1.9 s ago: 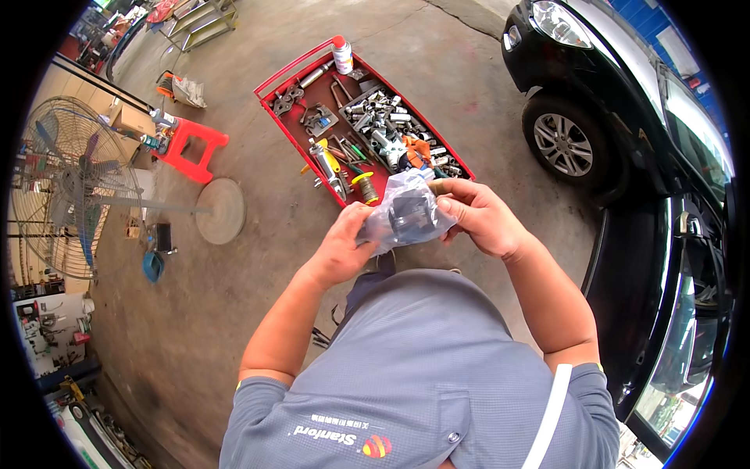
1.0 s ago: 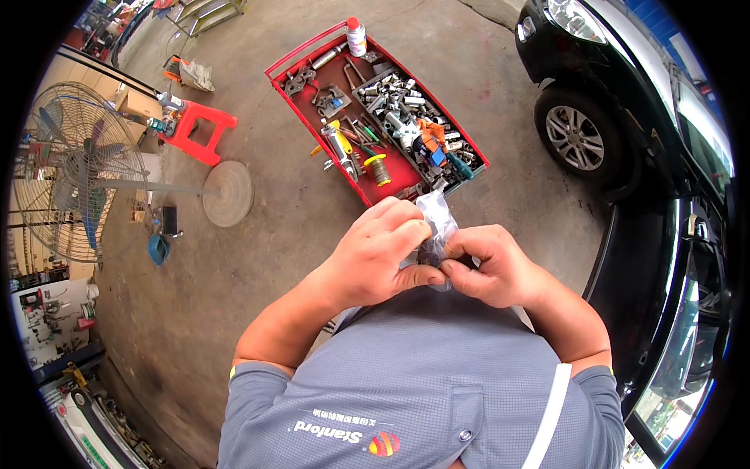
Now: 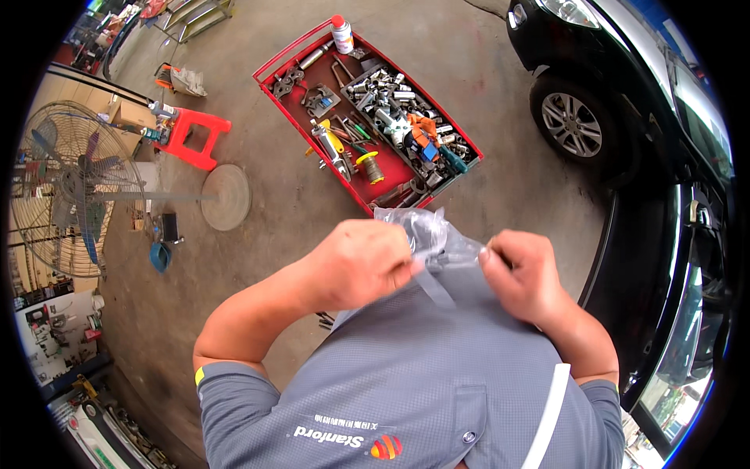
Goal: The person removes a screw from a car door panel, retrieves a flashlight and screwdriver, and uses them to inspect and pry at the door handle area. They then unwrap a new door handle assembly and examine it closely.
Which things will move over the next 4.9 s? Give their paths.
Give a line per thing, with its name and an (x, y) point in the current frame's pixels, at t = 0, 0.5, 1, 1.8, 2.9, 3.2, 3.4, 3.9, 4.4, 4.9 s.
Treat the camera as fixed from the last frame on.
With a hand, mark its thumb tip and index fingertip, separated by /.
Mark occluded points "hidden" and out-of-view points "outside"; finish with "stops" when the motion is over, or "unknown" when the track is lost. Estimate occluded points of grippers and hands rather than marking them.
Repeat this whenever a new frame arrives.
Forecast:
black and chrome door handle assembly: (424, 239) (447, 235) (453, 233) (428, 213) (446, 200) (458, 176) (471, 163) (455, 145) (408, 139) (423, 167)
long clear plastic bag: (427, 237) (432, 221) (446, 223) (432, 215) (410, 196) (373, 163) (353, 144) (350, 144) (331, 144) (331, 144)
small plastic pouch with a part: hidden hidden hidden hidden hidden hidden (461, 163) (448, 143) (400, 138) (437, 184)
left hand: (415, 268)/(397, 265) (428, 254)/(421, 249) (436, 250)/(432, 246) (337, 181)/(362, 187) (315, 172)/(330, 182) (290, 140)/(302, 147) (286, 131)/(294, 141) (305, 120)/(285, 118) (409, 130)/(417, 119) (433, 166)/(437, 154)
right hand: (483, 257)/(496, 266) (472, 241)/(481, 239) (474, 254)/(497, 252) (503, 209)/(495, 199) (527, 198)/(521, 199) (532, 182)/(526, 185) (544, 175)/(539, 179) (531, 171)/(526, 178) (486, 185)/(483, 178) (445, 155)/(443, 154)

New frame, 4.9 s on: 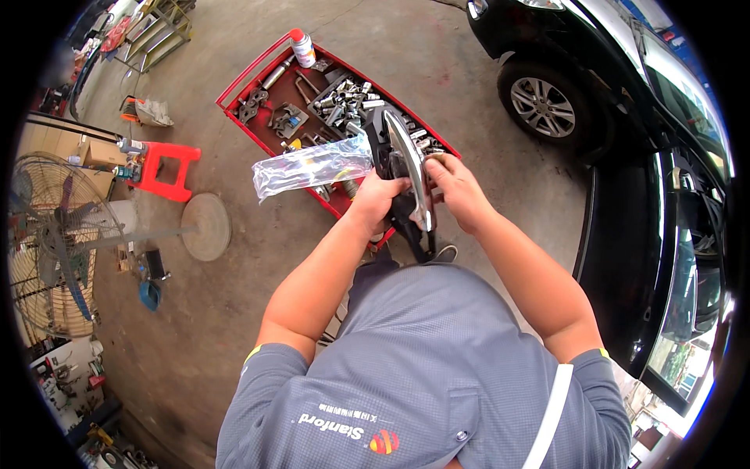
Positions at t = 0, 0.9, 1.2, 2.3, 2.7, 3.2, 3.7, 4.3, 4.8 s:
black and chrome door handle assembly: (403, 182) (328, 226) (339, 222) (368, 203) (374, 199) (372, 204) (387, 213) (446, 190) (451, 197)
small plastic pouch with a part: (420, 197) (378, 190) (381, 192) hidden hidden hidden hidden hidden hidden
left hand: (414, 180)/(416, 166) (317, 215)/(333, 201) (329, 214)/(354, 209) (364, 199)/(369, 194) (370, 193)/(377, 194) (361, 178)/(376, 175) (382, 190)/(392, 192) (435, 178)/(438, 166) (440, 182)/(445, 179)
right hand: (425, 167)/(422, 165) (388, 199)/(379, 181) (392, 201)/(386, 180) (386, 222)/(397, 205) (390, 222)/(401, 203) (372, 181)/(377, 165) (397, 198)/(402, 186) (447, 171)/(426, 155) (451, 172)/(431, 165)

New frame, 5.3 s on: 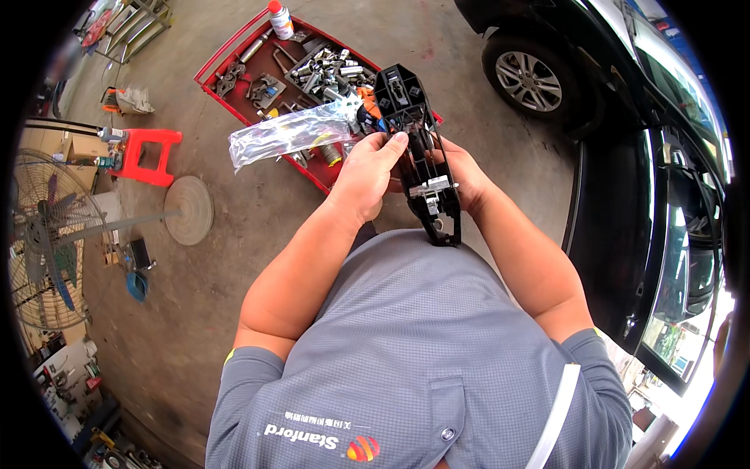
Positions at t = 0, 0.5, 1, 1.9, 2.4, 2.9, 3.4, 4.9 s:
black and chrome door handle assembly: (420, 155) (405, 155) (416, 145) (425, 146) (423, 148) (422, 152) (419, 156) (376, 148)
left hand: (401, 135)/(414, 141) (380, 140)/(400, 138) (396, 135)/(411, 134) (419, 154)/(428, 138) (407, 145)/(422, 137) (408, 149)/(424, 143) (404, 154)/(421, 148) (371, 127)/(376, 124)
right hand: (420, 149)/(406, 135) (415, 155)/(401, 139) (424, 142)/(405, 127) (429, 150)/(405, 131) (424, 145)/(405, 130) (424, 155)/(407, 135) (422, 163)/(403, 137) (418, 132)/(404, 107)

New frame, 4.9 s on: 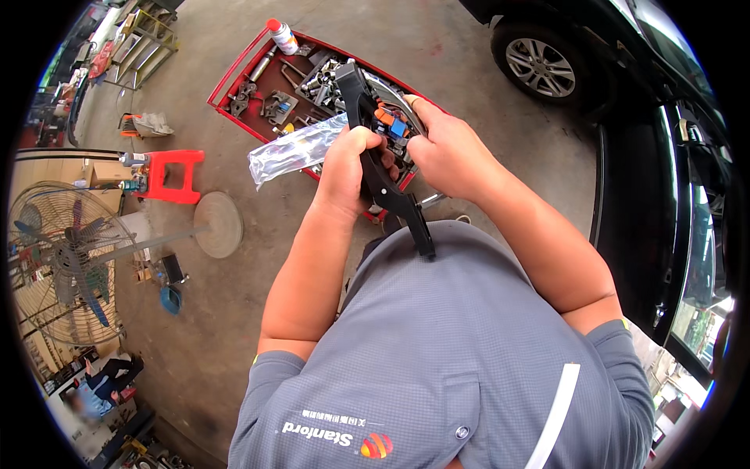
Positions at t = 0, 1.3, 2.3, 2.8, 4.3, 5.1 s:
black and chrome door handle assembly: (383, 158) (426, 175) (397, 132) (445, 110) (517, 119) (497, 131)
left hand: (376, 139)/(382, 134) (416, 121)/(417, 140) (384, 116)/(403, 104) (464, 148)/(412, 65) (459, 186)/(444, 152) (444, 185)/(447, 174)
right hand: (422, 139)/(407, 115) (449, 171)/(433, 146) (439, 152)/(441, 89) (456, 159)/(457, 105) (519, 127)/(504, 103) (473, 154)/(472, 115)

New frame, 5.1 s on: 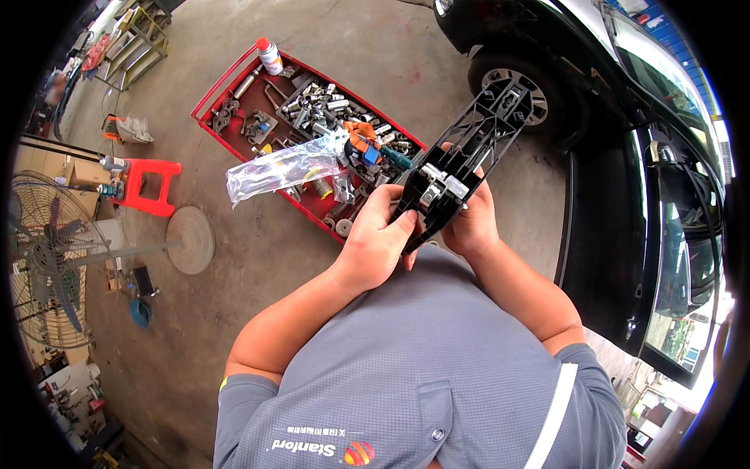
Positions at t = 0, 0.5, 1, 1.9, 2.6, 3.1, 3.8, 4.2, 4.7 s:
black and chrome door handle assembly: (464, 161) (470, 146) (455, 153) (436, 161) (431, 172) (428, 182) (452, 164) (462, 166) (456, 163)
left hand: (413, 211)/(416, 201) (410, 213)/(414, 202) (412, 206)/(417, 210) (402, 184)/(423, 207) (395, 191)/(421, 221) (393, 196)/(417, 224) (411, 206)/(417, 211) (417, 221)/(408, 207) (416, 218)/(407, 211)
right hand: (441, 183)/(442, 146) (442, 173)/(452, 141) (432, 178)/(436, 148) (420, 185)/(428, 154) (423, 191)/(433, 172) (427, 202)/(435, 185) (466, 171)/(451, 144) (494, 188)/(490, 116) (473, 151)/(474, 111)

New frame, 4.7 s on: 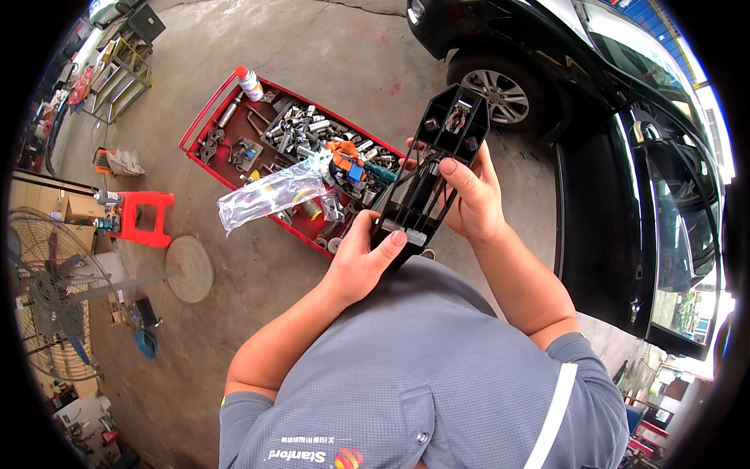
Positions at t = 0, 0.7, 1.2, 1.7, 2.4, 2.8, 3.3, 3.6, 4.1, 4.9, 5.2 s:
black and chrome door handle assembly: (432, 174) (375, 167) (363, 203) (385, 196) (397, 190) (404, 195) (413, 210) (415, 210) (394, 183) (382, 185) (377, 184)
left hand: (399, 232)/(391, 225) (395, 221)/(343, 155) (381, 233)/(333, 168) (355, 230)/(333, 167) (313, 231)/(323, 187) (310, 217)/(323, 188) (346, 227)/(356, 204) (354, 230)/(365, 210) (374, 199)/(382, 185) (374, 193)/(396, 196) (359, 187)/(387, 188)
right hand: (445, 161)/(445, 121) (388, 194)/(389, 122) (395, 226)/(389, 161) (439, 193)/(458, 143) (485, 193)/(486, 145) (471, 217)/(487, 155) (455, 252)/(475, 164) (434, 256)/(451, 151) (420, 176)/(420, 129) (416, 154)/(403, 126) (410, 163)/(397, 129)

